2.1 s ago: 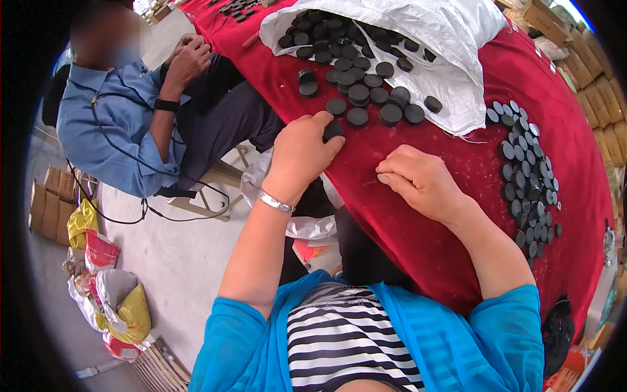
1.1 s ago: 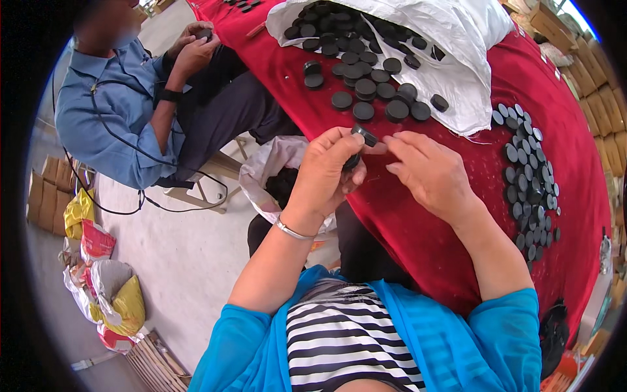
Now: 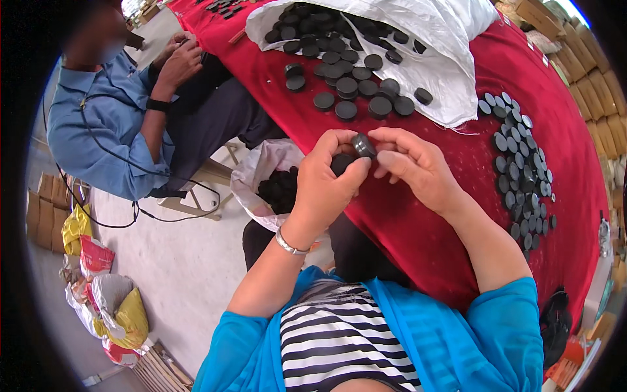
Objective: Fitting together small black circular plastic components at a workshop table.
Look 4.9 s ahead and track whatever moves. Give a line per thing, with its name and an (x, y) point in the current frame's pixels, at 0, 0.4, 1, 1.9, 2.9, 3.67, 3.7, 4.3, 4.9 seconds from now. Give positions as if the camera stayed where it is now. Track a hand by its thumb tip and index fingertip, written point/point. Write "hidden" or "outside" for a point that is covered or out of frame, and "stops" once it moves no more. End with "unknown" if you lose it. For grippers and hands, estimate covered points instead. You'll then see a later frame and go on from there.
black plastic disc: (363, 146) (379, 146) (357, 146) (518, 150) hidden hidden hidden hidden hidden
black plastic disc: (341, 164) (341, 165) (342, 172) (471, 165) hidden hidden hidden hidden hidden
handful of black plastic discs: hidden hidden hidden hidden hidden (341, 109) (339, 109) (341, 123) (331, 99)
handful of black plastic discs: hidden hidden hidden hidden hidden (387, 101) (390, 100) (367, 120) (381, 89)
left hand: (365, 160)/(358, 141) (359, 154)/(366, 147) (349, 147)/(354, 153) (496, 148)/(497, 141) (379, 117)/(378, 96) (347, 122)/(338, 99) (342, 122)/(333, 99) (347, 127)/(343, 108) (332, 112)/(324, 91)
right hand: (382, 158)/(373, 143) (384, 166)/(377, 133) (375, 180)/(365, 139) (372, 167)/(368, 151) (395, 116)/(391, 93) (381, 109)/(382, 92) (381, 106)/(385, 89) (369, 129)/(375, 112) (384, 103)/(381, 75)

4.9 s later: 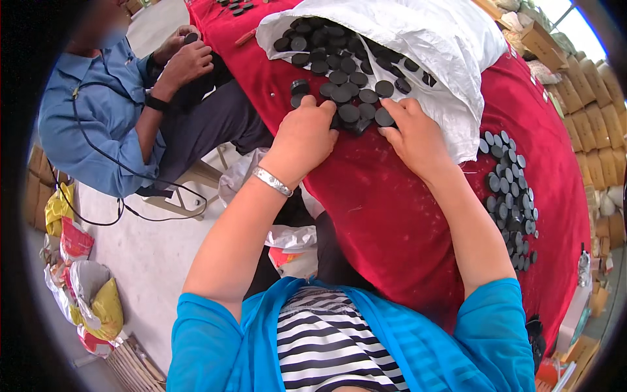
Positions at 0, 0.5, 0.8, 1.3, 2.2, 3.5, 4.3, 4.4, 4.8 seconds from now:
handful of black plastic discs: (334, 122) (305, 151) (272, 175) (255, 189) (247, 205) hidden hidden hidden hidden
handful of black plastic discs: (385, 118) (400, 135) (320, 185) (283, 193) (280, 194) hidden hidden hidden hidden
left hand: (333, 136)/(327, 112) (320, 166)/(320, 140) (286, 184)/(286, 165) (252, 187)/(263, 178) (228, 191)/(251, 183) (344, 131)/(354, 110) (340, 167)/(335, 132) (337, 168)/(330, 134) (339, 164)/(337, 142)
right hand: (386, 132)/(387, 103) (391, 145)/(395, 120) (314, 174)/(306, 159) (294, 151)/(267, 173) (292, 167)/(270, 176) (414, 136)/(412, 122) (389, 155)/(387, 125) (428, 138)/(432, 112) (367, 169)/(360, 135)

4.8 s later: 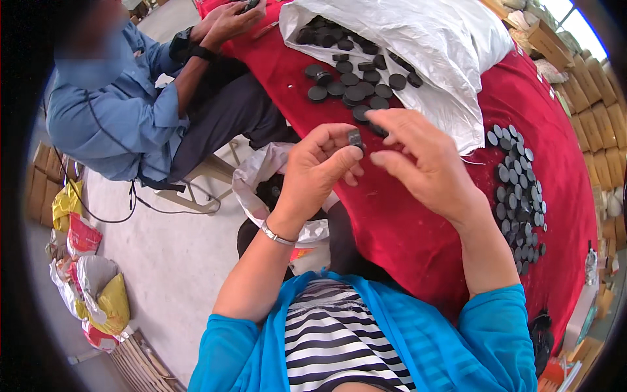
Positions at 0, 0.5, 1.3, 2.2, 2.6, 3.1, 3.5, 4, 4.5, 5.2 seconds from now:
black plastic disc: (355, 139) (358, 156) (355, 155) (322, 136) (326, 140) hidden hidden hidden hidden hidden
stack of black plastic discs: hidden hidden hidden hidden hidden (393, 132) (405, 128) (385, 137) (379, 134) hidden
left hand: (357, 149)/(354, 129) (346, 145)/(353, 157) (345, 159)/(354, 155) (310, 140)/(314, 133) (311, 143)/(317, 137) (300, 163)/(291, 156) (355, 124)/(361, 108) (351, 132)/(350, 118) (353, 143)/(354, 127) (299, 162)/(295, 152)
right hand: (385, 153)/(378, 120) (365, 173)/(358, 144) (368, 165)/(359, 140) (365, 193)/(364, 165) (363, 183)/(368, 166) (406, 127)/(408, 112) (394, 137)/(397, 115) (374, 145)/(375, 125) (374, 149)/(368, 120) (353, 101)/(353, 84)

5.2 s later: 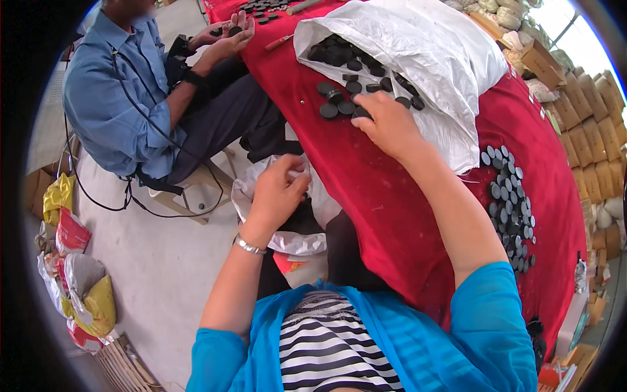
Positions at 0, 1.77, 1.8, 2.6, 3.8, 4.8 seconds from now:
stack of black plastic discs: (361, 114) (319, 171) (318, 172) hidden hidden hidden
black plastic disc: hidden hidden hidden (357, 131) (397, 129) (488, 253)
left hand: (306, 175)/(301, 165) (300, 177)/(298, 161) (297, 178)/(294, 161) (294, 190)/(288, 178) (312, 170)/(308, 156) (365, 164)/(365, 151)
right hand: (360, 120)/(361, 103) (319, 191)/(305, 151) (316, 192)/(303, 149) (366, 128)/(361, 114) (406, 143)/(396, 116) (466, 173)/(464, 159)

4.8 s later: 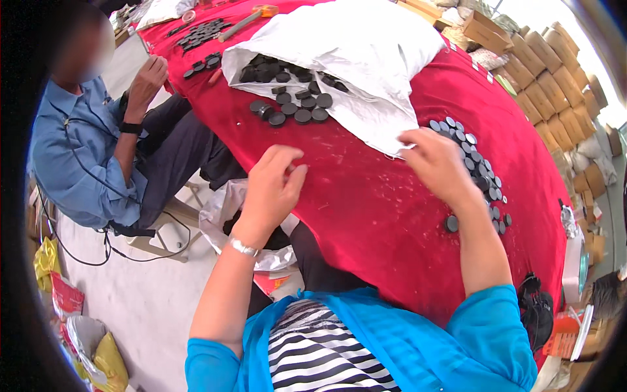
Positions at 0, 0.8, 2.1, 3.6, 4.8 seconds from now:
left hand: (304, 168)/(301, 155) (306, 149)/(304, 133) (307, 197)/(298, 182) (284, 190)/(295, 193) (320, 167)/(317, 150)
right hand: (408, 152)/(404, 139) (317, 119)/(318, 109) (321, 202)/(306, 177) (321, 187)/(307, 165) (413, 155)/(413, 143)

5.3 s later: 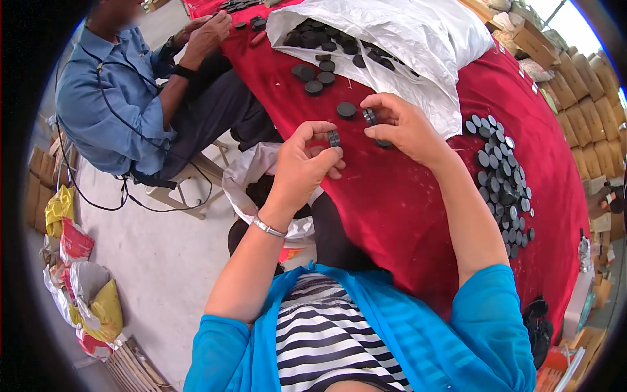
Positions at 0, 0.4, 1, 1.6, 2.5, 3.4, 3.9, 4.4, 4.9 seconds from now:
black plastic disc: (334, 139) (344, 139) (306, 151) hidden hidden hidden hidden hidden hidden
black plastic disc: (370, 117) (370, 133) (359, 148) (350, 173) hidden hidden hidden hidden hidden
black plastic disc: hidden hidden hidden hidden (346, 107) (345, 138) (334, 140) (306, 149) hidden
black plastic disc: hidden hidden hidden hidden (380, 136) (357, 134) hidden hidden hidden
left hand: (338, 152)/(335, 130) (347, 153)/(347, 128) (286, 146)/(308, 153) (327, 162)/(336, 155) (343, 115)/(345, 96) (344, 150)/(344, 128) (336, 146)/(336, 133) (296, 138)/(308, 146) (282, 159)/(274, 151)
right hand: (371, 134)/(364, 112) (369, 150)/(362, 117) (365, 161)/(356, 136) (355, 184)/(340, 137) (489, 164)/(486, 148) (367, 152)/(355, 121) (355, 161)/(346, 127) (332, 185)/(317, 150) (312, 83)/(315, 65)

